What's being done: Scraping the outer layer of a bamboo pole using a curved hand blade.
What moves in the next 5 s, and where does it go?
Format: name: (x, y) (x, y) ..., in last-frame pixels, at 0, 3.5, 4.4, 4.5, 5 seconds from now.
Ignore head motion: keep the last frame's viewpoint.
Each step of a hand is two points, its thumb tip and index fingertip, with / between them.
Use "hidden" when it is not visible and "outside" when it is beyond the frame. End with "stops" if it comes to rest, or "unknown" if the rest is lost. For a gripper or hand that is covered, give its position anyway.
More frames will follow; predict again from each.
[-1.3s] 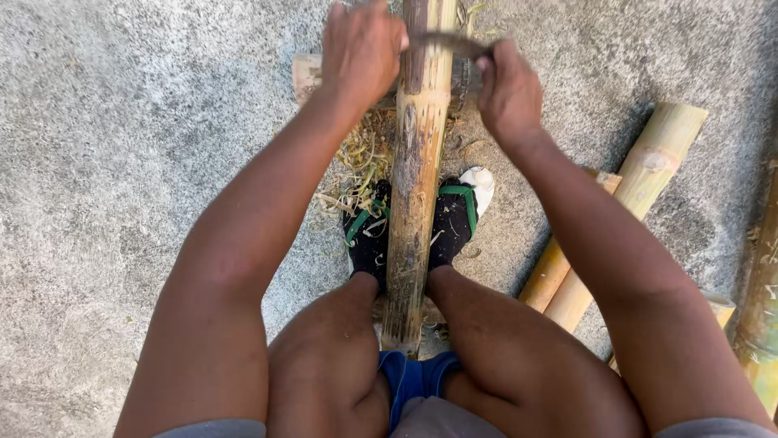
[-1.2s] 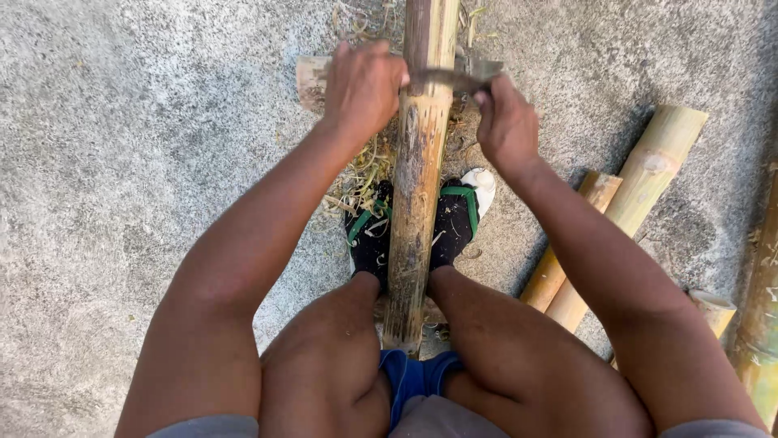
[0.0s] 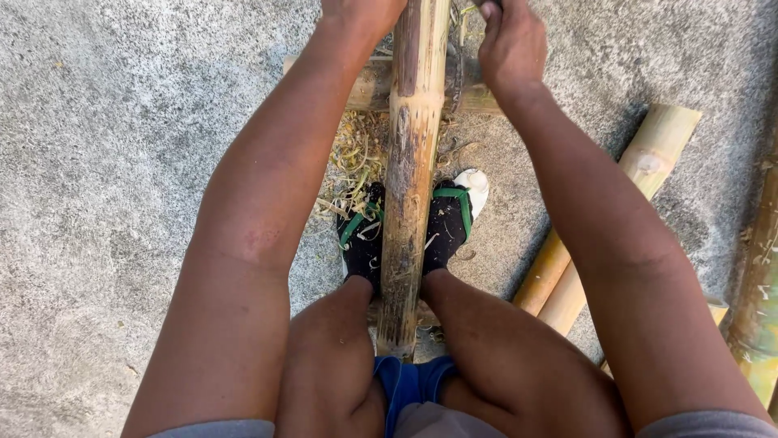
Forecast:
curved hand blade: hidden hidden hidden outside (426, 41)
long partly scraped bamboo pole: (410, 170) (420, 185) (419, 177) stops
left hand: outside/(386, 5) (454, 156)/(404, 112) (452, 153)/(401, 109) stops
right hand: outside/(490, 6) outside unknown

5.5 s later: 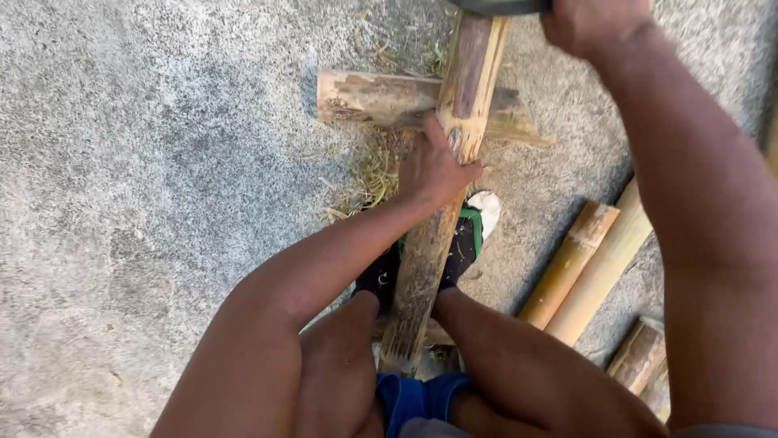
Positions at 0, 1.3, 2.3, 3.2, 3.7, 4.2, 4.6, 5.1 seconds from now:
curved hand blade: hidden hidden hidden hidden (469, 63) (478, 50) (485, 39) (495, 25)

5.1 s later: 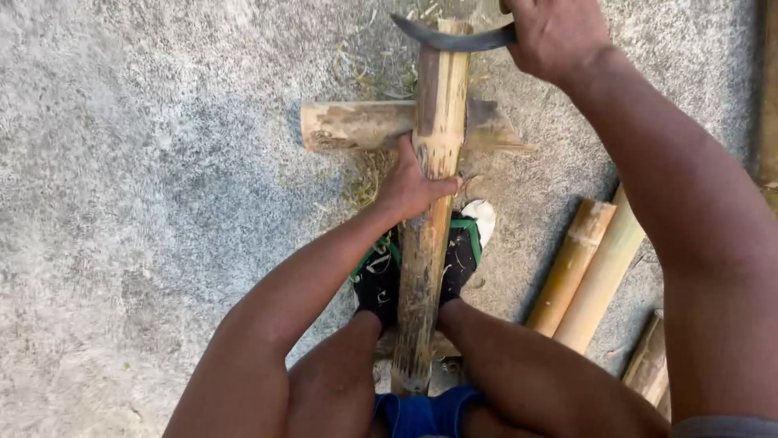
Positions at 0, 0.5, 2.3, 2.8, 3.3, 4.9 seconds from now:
curved hand blade: (457, 43) (446, 99) (429, 13) (429, 15) (431, 23) hidden
long partly scraped bamboo pole: (428, 209) (431, 218) (414, 197) stops
right hand: (507, 31)/(523, 26) (514, 79)/(525, 69) (461, 16)/(468, 40) (459, 19)/(467, 45) (460, 32)/(468, 53) (453, 19)/(454, 30)

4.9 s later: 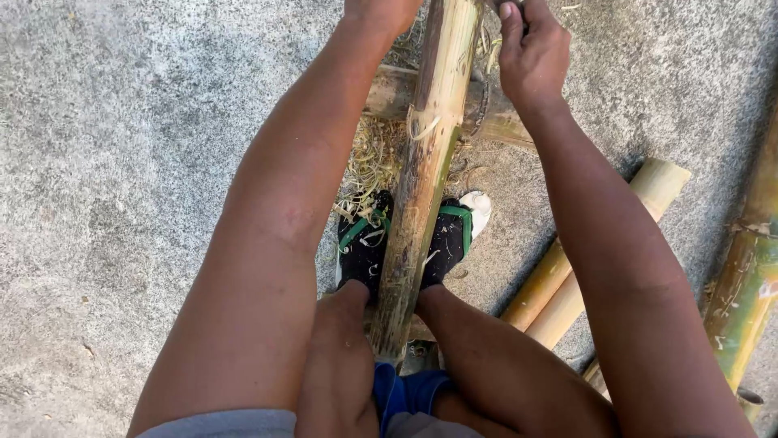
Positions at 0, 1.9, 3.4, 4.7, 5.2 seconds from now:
curved hand blade: hidden (494, 12) hidden (457, 180) (490, 3)
right hand: (510, 9)/(506, 21) (517, 24)/(507, 33) (514, 4)/(505, 9) (485, 193)/(482, 208) (513, 20)/(512, 29)

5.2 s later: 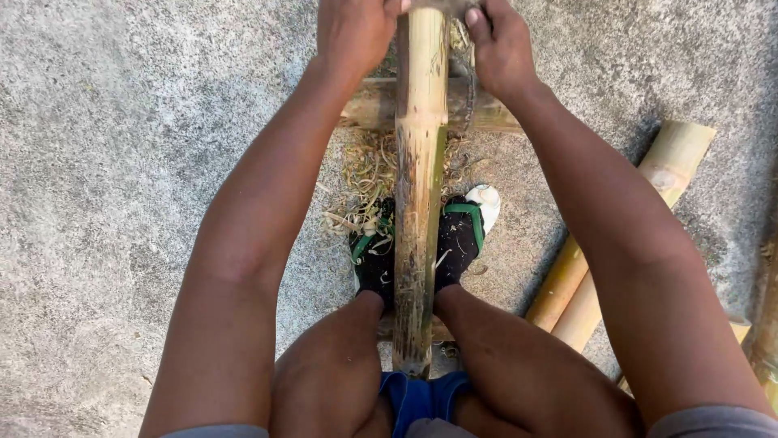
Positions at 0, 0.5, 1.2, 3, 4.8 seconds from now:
curved hand blade: (442, 4) (439, 24) (448, 198) (425, 5) (415, 33)
right hand: (471, 15)/(474, 24) (469, 35)/(470, 51) (494, 219)/(486, 226) (459, 13)/(466, 38) (448, 38)/(455, 52)

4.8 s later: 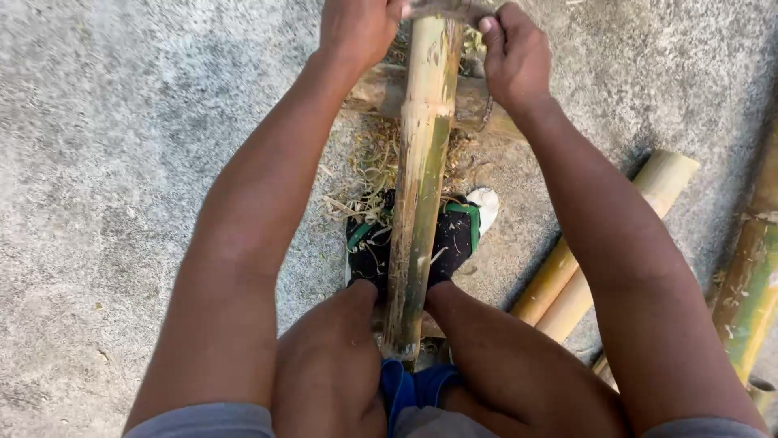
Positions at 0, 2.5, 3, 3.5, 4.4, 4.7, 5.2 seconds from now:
curved hand blade: (453, 8) (445, 70) (430, 141) (429, 133) (427, 117) (424, 44) (453, 8)
right hand: (485, 19)/(488, 35) (480, 75)/(481, 98) (464, 153)/(469, 169) outside (453, 152)/(465, 149) (465, 74)/(472, 77) outside/(516, 18)

